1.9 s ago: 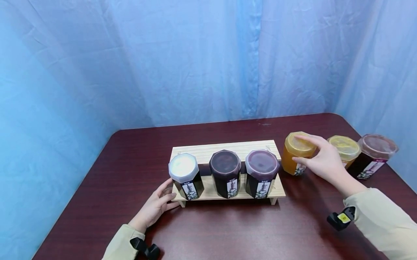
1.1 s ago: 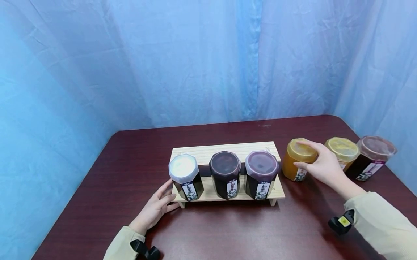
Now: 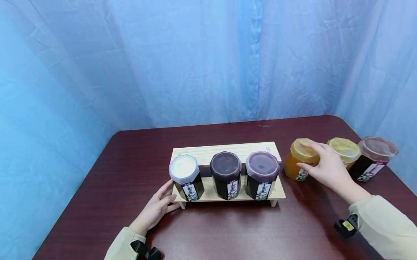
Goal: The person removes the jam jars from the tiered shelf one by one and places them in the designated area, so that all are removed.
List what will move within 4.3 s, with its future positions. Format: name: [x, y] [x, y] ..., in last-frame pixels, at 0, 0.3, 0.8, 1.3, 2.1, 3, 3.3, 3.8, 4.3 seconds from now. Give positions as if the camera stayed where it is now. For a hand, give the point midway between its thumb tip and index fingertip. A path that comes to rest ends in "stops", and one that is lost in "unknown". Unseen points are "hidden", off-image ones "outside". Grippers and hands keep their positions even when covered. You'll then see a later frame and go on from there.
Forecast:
right hand: [301, 154] [302, 154] [303, 154] [309, 159] [311, 165] [294, 167] [287, 165] [276, 165] [266, 172]

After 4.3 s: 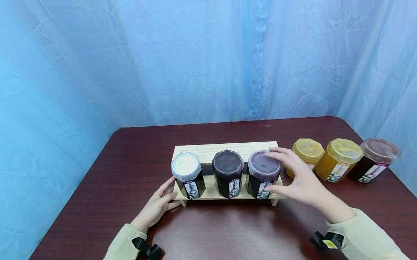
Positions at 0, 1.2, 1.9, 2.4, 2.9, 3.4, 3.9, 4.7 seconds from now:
dark jam jar with light purple lid: [263, 176] [263, 176] [263, 175] [262, 175] [262, 175] [270, 174] [288, 174] [325, 184]
right hand: [267, 171] [259, 173] [259, 172] [258, 172] [258, 171] [267, 171] [284, 172] [322, 181]

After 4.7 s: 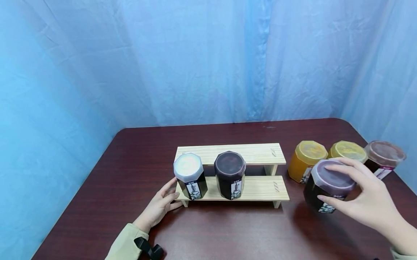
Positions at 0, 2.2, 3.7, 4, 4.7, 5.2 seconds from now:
dark jam jar with light purple lid: [328, 186] hidden [394, 195] stops

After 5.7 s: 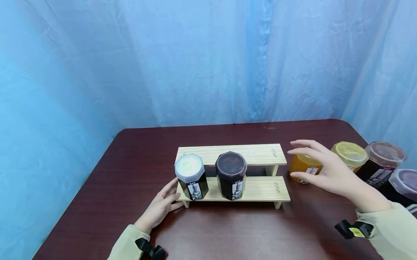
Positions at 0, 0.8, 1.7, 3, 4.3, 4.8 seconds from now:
dark jam jar with blackish lid: [231, 176] [231, 176] [231, 176] [230, 177] [243, 183] [244, 184]
right hand: [293, 165] [255, 170] [234, 180] [227, 178] [238, 185] [239, 186]

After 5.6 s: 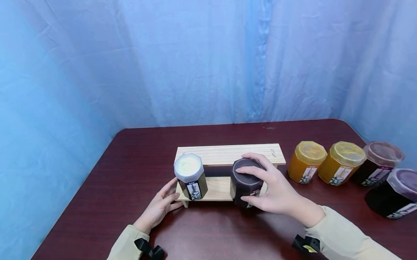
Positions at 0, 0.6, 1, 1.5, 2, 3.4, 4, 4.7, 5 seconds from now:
dark jam jar with blackish lid: [247, 183] [264, 181] [281, 181] [296, 186] [316, 192] [343, 195] [348, 192] [351, 191] [351, 190]
right hand: [242, 185] [257, 182] [274, 181] [289, 186] [309, 192] [337, 196] [344, 190] [348, 186] [347, 185]

